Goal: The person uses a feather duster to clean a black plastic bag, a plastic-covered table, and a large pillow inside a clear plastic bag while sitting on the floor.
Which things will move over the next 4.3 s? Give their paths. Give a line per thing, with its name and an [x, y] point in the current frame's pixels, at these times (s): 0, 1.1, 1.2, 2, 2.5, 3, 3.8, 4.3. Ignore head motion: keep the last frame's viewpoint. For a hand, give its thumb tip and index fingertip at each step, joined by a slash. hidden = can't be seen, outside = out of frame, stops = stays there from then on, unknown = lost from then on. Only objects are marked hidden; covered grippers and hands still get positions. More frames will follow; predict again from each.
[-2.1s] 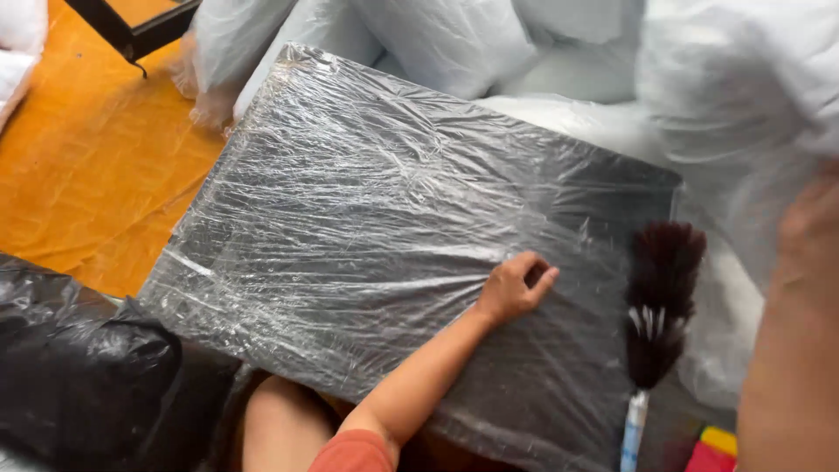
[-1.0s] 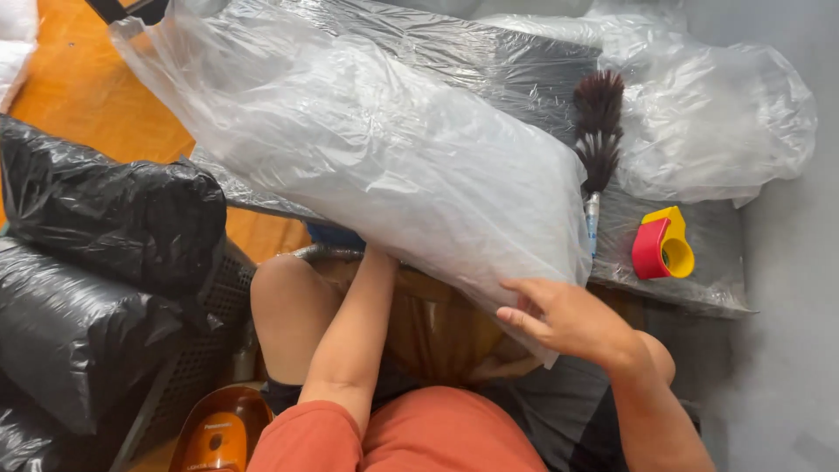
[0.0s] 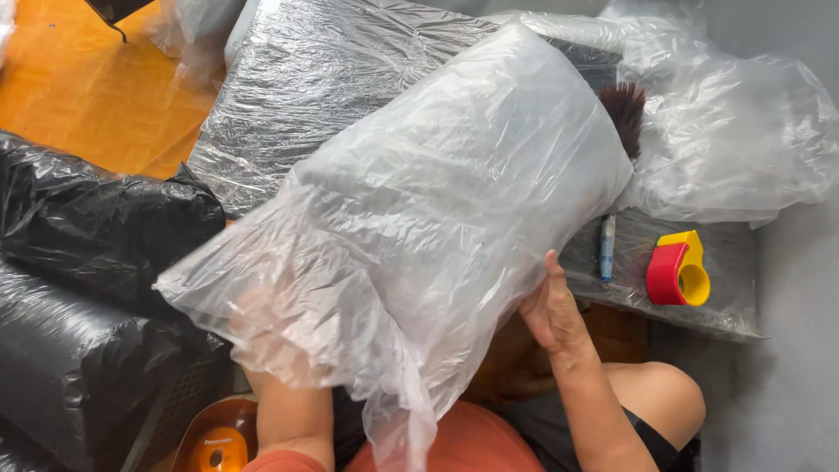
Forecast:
white pillow in clear plastic bag: [452, 203] [471, 159] [473, 160] [470, 159] [472, 165] [469, 159] [467, 172] [462, 177]
dark feather duster: [620, 157] [620, 157] [620, 157] [620, 157] [614, 182] [619, 182] [659, 142] [547, 152]
left hand: [377, 189]/[382, 180] [373, 269]/[349, 241] [369, 271]/[341, 239] [423, 278]/[406, 274] [417, 292]/[408, 282] [410, 295]/[404, 284] [394, 316]/[358, 283] [490, 269]/[428, 189]
right hand: [558, 252]/[523, 239] [545, 295]/[578, 263] [540, 301]/[584, 262] [477, 332]/[475, 320] [601, 258]/[635, 246] [619, 248]/[625, 256] [657, 228]/[667, 227] [554, 252]/[565, 244]

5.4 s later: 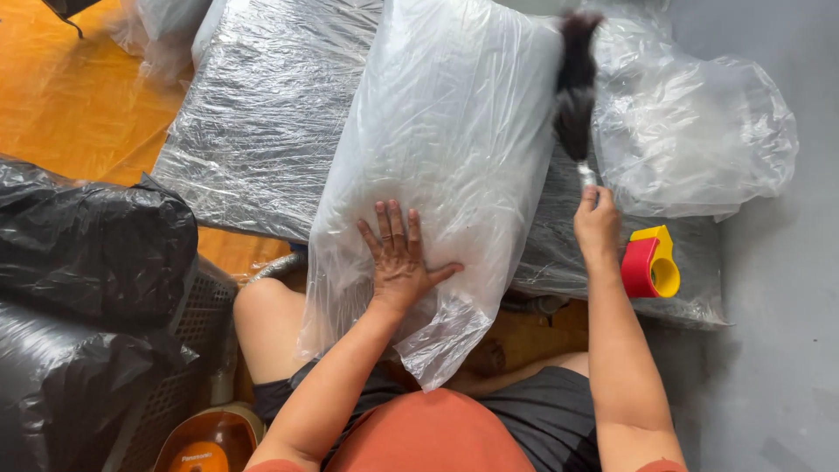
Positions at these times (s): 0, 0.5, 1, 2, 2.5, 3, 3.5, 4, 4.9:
dark feather duster: [575, 111] [572, 144] [546, 188] [467, 256] [425, 318] [500, 205] [387, 154] [583, 117] [583, 178]
left hand: [460, 272]/[413, 211] [453, 271]/[406, 208] [387, 247]/[323, 215] [313, 232]/[309, 214] [315, 237]/[295, 215] [382, 253]/[314, 230] [385, 259]/[322, 238] [386, 258]/[324, 236] [376, 255]/[314, 232]
right hand: [588, 190]/[588, 192] [575, 237]/[575, 232] [563, 276]/[554, 278] [515, 335]/[521, 326] [507, 349]/[510, 341] [554, 279]/[561, 279] [483, 177]/[495, 170] [588, 194]/[591, 203] [585, 262]/[592, 257]

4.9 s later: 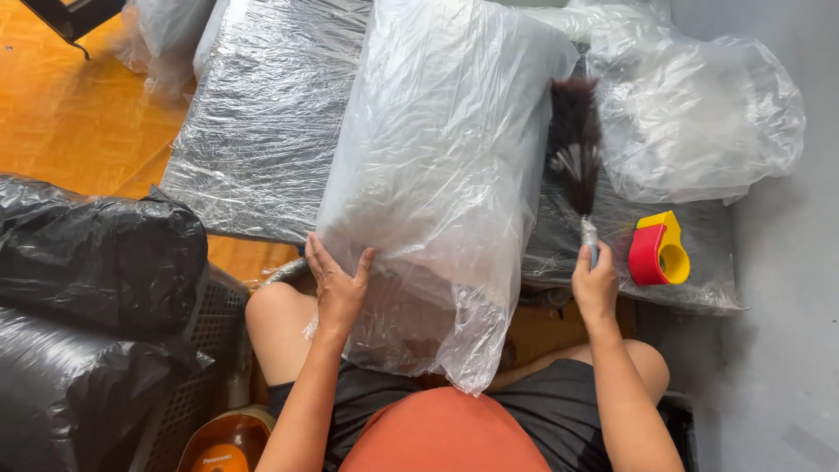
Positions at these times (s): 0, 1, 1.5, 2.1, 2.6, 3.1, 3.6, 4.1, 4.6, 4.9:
white pillow in clear plastic bag: [439, 151] [450, 123] [466, 150] [441, 153] [441, 150] [433, 154] stops
dark feather duster: [578, 164] [595, 175] [595, 175] [595, 175] [595, 175] [597, 174] [568, 129] [423, 234] [412, 273] [448, 326]
left hand: [374, 251]/[313, 233] [420, 222]/[383, 228] [396, 266]/[393, 215] [321, 270]/[324, 266] [285, 265]/[265, 281] [287, 259]/[269, 276] [284, 259]/[267, 278] [279, 258]/[270, 276] [283, 239]/[280, 234] [347, 235]/[330, 212]
right hand: [586, 248]/[593, 242] [484, 252]/[501, 227] [368, 271]/[368, 211] [411, 321]/[412, 284] [497, 271]/[532, 235] [587, 250]/[609, 241] [587, 222]/[599, 203] [505, 310]/[495, 284] [506, 335]/[492, 309] [559, 354]/[537, 325]

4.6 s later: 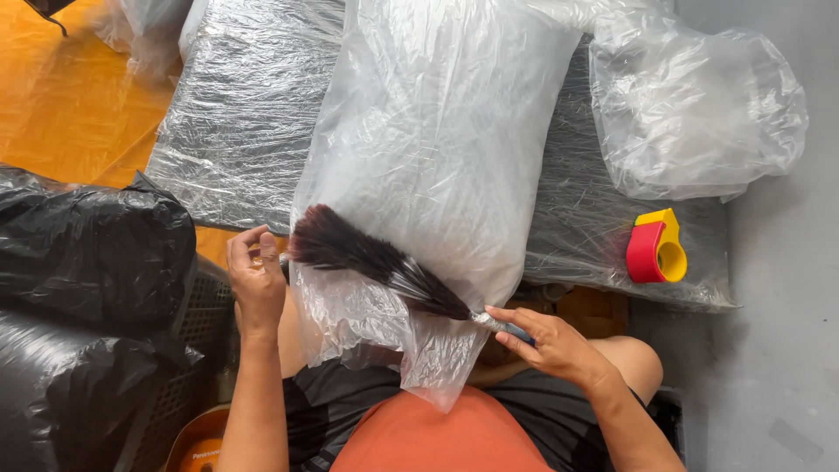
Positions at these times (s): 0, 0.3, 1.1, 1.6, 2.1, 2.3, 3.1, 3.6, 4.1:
dark feather duster: [406, 278] [443, 335] [351, 215] [413, 83] [593, 115] [543, 129] [439, 316] [535, 197] [359, 199]
left hand: [271, 238]/[268, 231] [339, 238]/[320, 210] [428, 269]/[359, 234] [427, 272]/[352, 232] [424, 275]/[354, 229] [422, 276]/[355, 229] [307, 254]/[286, 239] [350, 259]/[291, 226] [438, 277]/[369, 236]
right hand: [502, 339]/[488, 313] [555, 361]/[534, 330] [456, 219]/[437, 191] [521, 121]/[517, 98] [592, 199]/[593, 196] [560, 231]/[560, 222] [530, 345]/[539, 336] [584, 308]/[579, 302] [475, 207]/[453, 187]

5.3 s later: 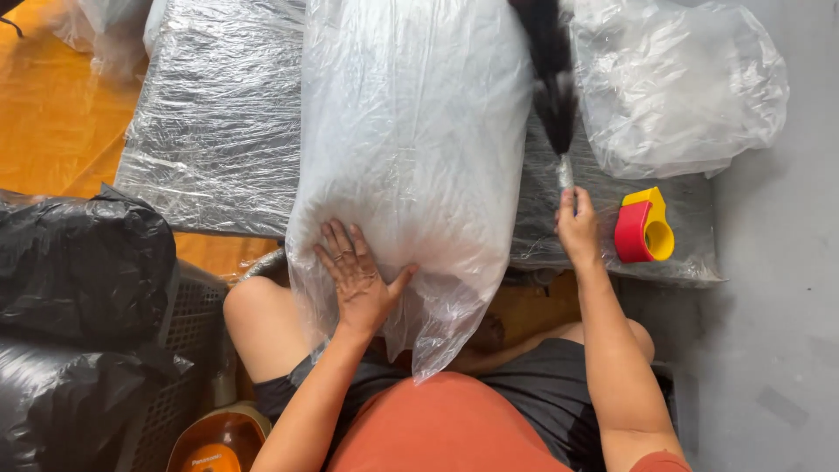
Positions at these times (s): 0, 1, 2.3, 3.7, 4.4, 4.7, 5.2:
white pillow in clear plastic bag: [413, 138] [424, 120] [418, 134] [418, 141] [400, 134] [383, 132] [390, 134]
dark feather duster: [554, 94] [548, 151] [435, 116] [574, 119] [353, 178] [541, 76] [565, 40]
left hand: [420, 268]/[353, 225] [381, 244]/[327, 210] [315, 247]/[293, 234] [450, 248]/[391, 179] [380, 229]/[325, 192] [387, 246]/[321, 208] [383, 260]/[321, 225]
right hand: [570, 190]/[566, 190] [552, 245]/[556, 226] [515, 206]/[520, 199] [569, 212]/[563, 222] [424, 274]/[432, 265] [596, 151]/[596, 146] [609, 96]/[605, 96]

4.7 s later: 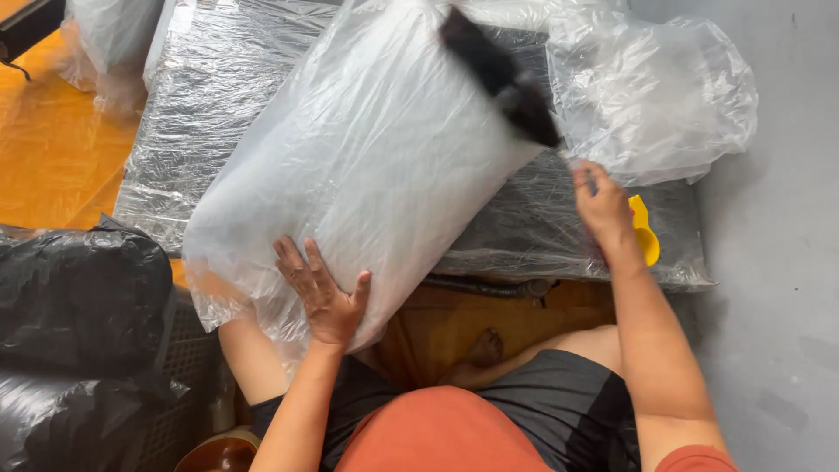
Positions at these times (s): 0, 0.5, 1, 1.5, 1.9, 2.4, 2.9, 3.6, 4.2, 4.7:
white pillow in clear plastic bag: [367, 164] [375, 165] [374, 174] [359, 169] [363, 173] [373, 176] [378, 115] [376, 43] [396, 110] [398, 109]
dark feather duster: [520, 102] [541, 68] [336, 164] [363, 105] [473, 109] [523, 163] [351, 217] [393, 99] [564, 79] [374, 242]
left hand: [376, 273]/[309, 239] [373, 287]/[310, 255] [373, 287]/[311, 255] [375, 284]/[311, 254] [376, 276]/[312, 245] [404, 318]/[330, 263] [304, 215]/[289, 180] [276, 133]/[250, 103] [411, 236]/[400, 174] [249, 116]/[255, 136]
right hand: [577, 172]/[578, 167] [586, 120]/[583, 119] [435, 205]/[435, 179] [436, 186]/[438, 152] [524, 197]/[526, 180] [533, 257]/[531, 257] [454, 297]/[456, 282] [478, 172]/[484, 165] [575, 165]/[578, 177] [463, 269]/[467, 256]

